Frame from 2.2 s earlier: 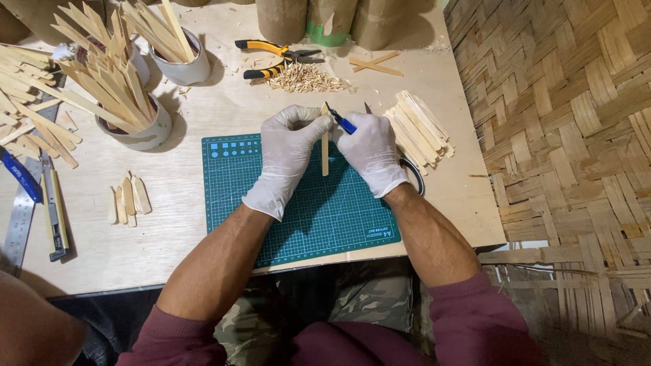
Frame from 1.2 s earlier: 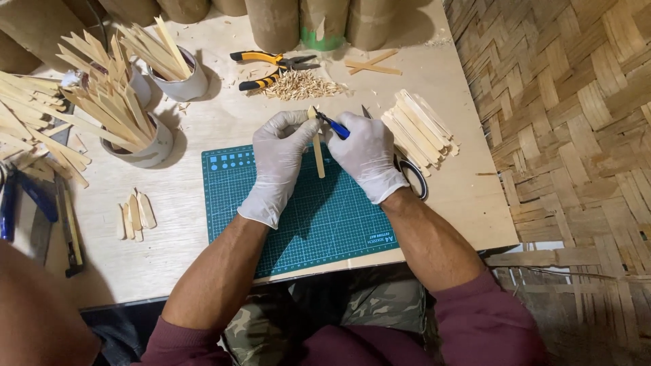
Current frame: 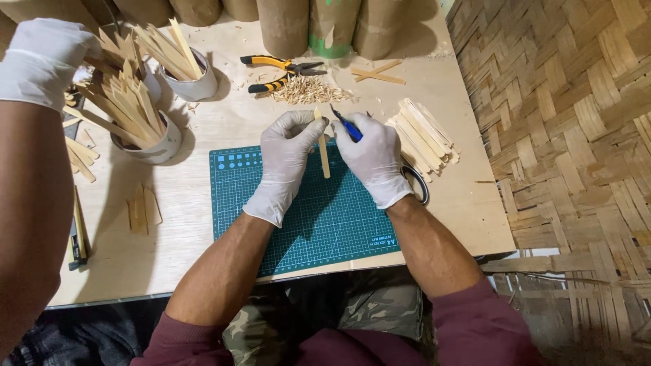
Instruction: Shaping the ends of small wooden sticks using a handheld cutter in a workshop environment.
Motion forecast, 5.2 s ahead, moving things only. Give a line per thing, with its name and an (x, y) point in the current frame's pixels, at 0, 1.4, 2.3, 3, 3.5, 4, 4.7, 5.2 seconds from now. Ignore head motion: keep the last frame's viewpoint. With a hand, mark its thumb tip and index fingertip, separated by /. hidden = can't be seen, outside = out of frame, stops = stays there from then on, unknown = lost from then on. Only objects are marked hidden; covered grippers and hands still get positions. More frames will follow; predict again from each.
blue-handled cutter: (349, 127) (384, 119) (418, 115) (367, 118) (351, 134) (352, 137) stops
flat wooden craft stick: hidden hidden hidden (340, 153) (323, 146) (323, 153) stops
left hand: (327, 123)/(318, 118) (117, 107)/(88, 92) (330, 137)/(332, 119) (333, 135)/(327, 123) (322, 129)/(319, 123) (330, 132)/(323, 117) stops
right hand: (333, 123)/(342, 124) (367, 112)/(375, 102) (423, 132)/(419, 123) (331, 137)/(345, 135) (324, 135)/(340, 146) (328, 133)/(345, 146) (331, 133)/(342, 142) (330, 134)/(340, 142)

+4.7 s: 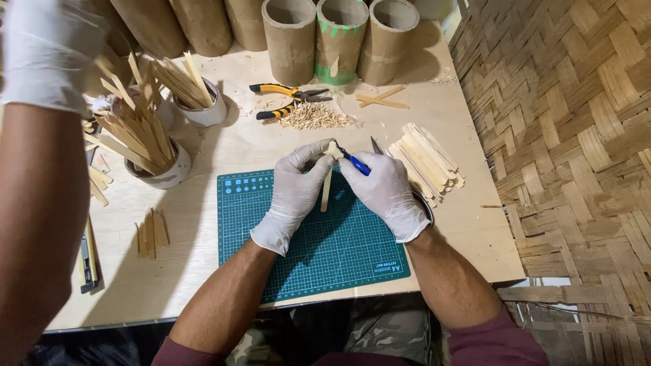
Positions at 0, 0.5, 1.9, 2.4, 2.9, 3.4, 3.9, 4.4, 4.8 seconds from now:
flat wooden craft stick: (328, 179) (327, 181) (333, 178) (334, 179) (332, 177) (323, 151) (323, 160) (323, 174) (322, 173)
left hand: (336, 161)/(328, 143) (335, 163)/(330, 144) (338, 161)/(335, 156) (342, 159)/(339, 161) (339, 156)/(338, 156) (325, 151)/(322, 142) (327, 154)/(321, 146) (330, 158)/(329, 152) (328, 156)/(326, 148)
right hand: (336, 160)/(347, 168) (335, 161)/(345, 168) (342, 169)/(358, 174) (347, 166)/(360, 173) (348, 158)/(359, 165) (340, 156)/(355, 167) (331, 154)/(347, 169) stops

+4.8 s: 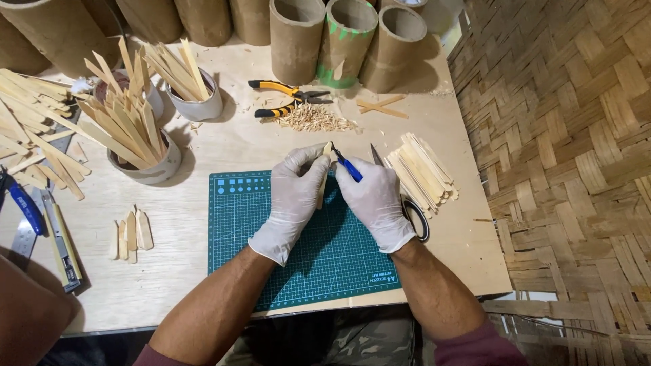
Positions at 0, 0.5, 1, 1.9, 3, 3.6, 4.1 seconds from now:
right hand: (333, 159)/(345, 178) (335, 160)/(342, 167) (336, 166)/(344, 164) (337, 168)/(343, 165) (340, 175)/(350, 179) (342, 169)/(350, 182) (348, 159)/(360, 173)

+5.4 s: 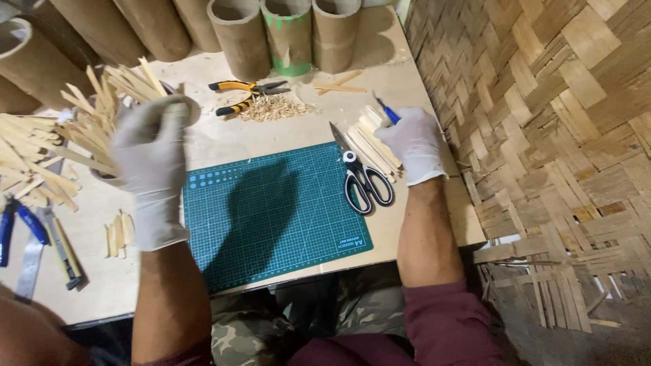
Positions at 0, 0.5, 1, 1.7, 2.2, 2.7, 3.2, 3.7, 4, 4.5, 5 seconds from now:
blue-handled cutter: (390, 113) (383, 117) (384, 113) (289, 144) (292, 147) (293, 148) stops
flat wooden craft stick: hidden hidden (372, 117) (271, 156) (268, 158) (268, 161) stops
left hand: (181, 106)/(180, 97) (265, 134)/(265, 120) (278, 143)/(278, 129) (271, 138)/(269, 134) (269, 144)/(268, 136) (273, 150)/(272, 138) stops
right hand: (383, 131)/(389, 131) (381, 132)/(384, 132) (368, 128)/(376, 127) (266, 154)/(273, 148) (272, 150)/(287, 154) (268, 146)/(282, 151) (269, 145)/(282, 148) (270, 146)/(281, 144) (272, 147)/(283, 145) (275, 148)/(284, 145) (278, 148)/(289, 147)

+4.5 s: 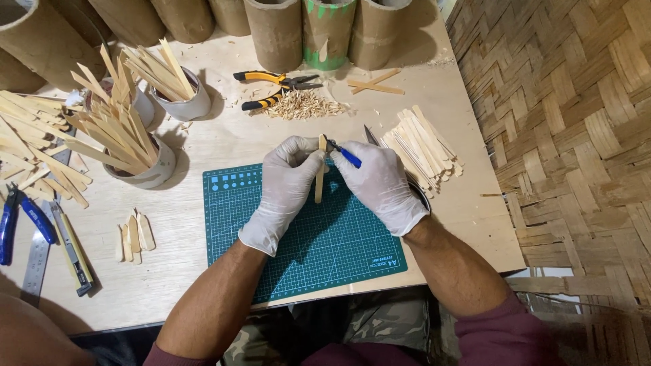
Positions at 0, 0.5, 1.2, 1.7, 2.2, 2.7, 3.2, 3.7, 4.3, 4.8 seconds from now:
flat wooden craft stick: (320, 170) (323, 170) (326, 171) (330, 171) (330, 170) (322, 169) (323, 168) (326, 168) (316, 149) (323, 170)
left hand: (327, 154)/(326, 145) (329, 155)/(328, 145) (333, 156)/(331, 148) (338, 155)/(336, 150) (331, 152)/(330, 148) (324, 150)/(322, 150) (326, 151)/(324, 150) (327, 151)/(326, 148) (314, 141)/(317, 139) (323, 150)/(320, 148)
right hand: (326, 154)/(334, 150) (329, 154)/(338, 152) (337, 160)/(351, 158) (344, 153)/(352, 156) (339, 158)/(346, 154) (337, 156)/(346, 152) (337, 155)/(347, 152) (343, 155)/(351, 160) (333, 152)/(348, 153) (329, 155)/(340, 157)

